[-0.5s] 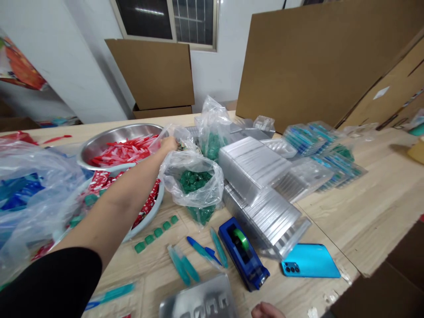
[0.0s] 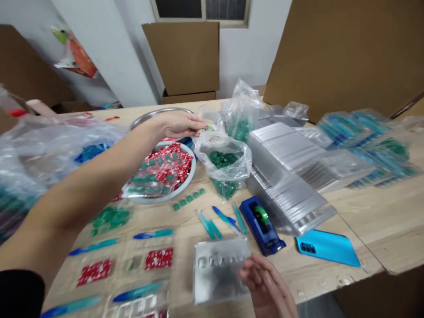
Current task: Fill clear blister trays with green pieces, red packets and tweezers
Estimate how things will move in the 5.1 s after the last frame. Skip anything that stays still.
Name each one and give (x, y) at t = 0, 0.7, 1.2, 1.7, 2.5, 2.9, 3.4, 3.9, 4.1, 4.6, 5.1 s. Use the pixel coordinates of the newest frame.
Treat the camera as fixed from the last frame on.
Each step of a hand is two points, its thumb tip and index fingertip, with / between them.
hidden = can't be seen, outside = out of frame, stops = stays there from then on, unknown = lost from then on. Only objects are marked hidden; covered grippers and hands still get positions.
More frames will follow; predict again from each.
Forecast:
bunch of small striped pastel pieces: (209, 126) (189, 254) (174, 278) (175, 286) (248, 271) (249, 283) (215, 271) (127, 303) (104, 311) outside outside
left hand: (205, 129)/(209, 129) (182, 248)/(199, 248) (171, 270)/(185, 262) (171, 212)/(181, 210) (218, 139)/(215, 136) unknown
right hand: (258, 266)/(248, 253) (204, 253)/(203, 242) (177, 283)/(184, 250) (183, 286)/(185, 262) (258, 269)/(252, 258) (259, 285)/(251, 272) (222, 275)/(224, 259) (129, 314)/(136, 274) outside/(117, 276) outside/(94, 274) outside/(87, 280)

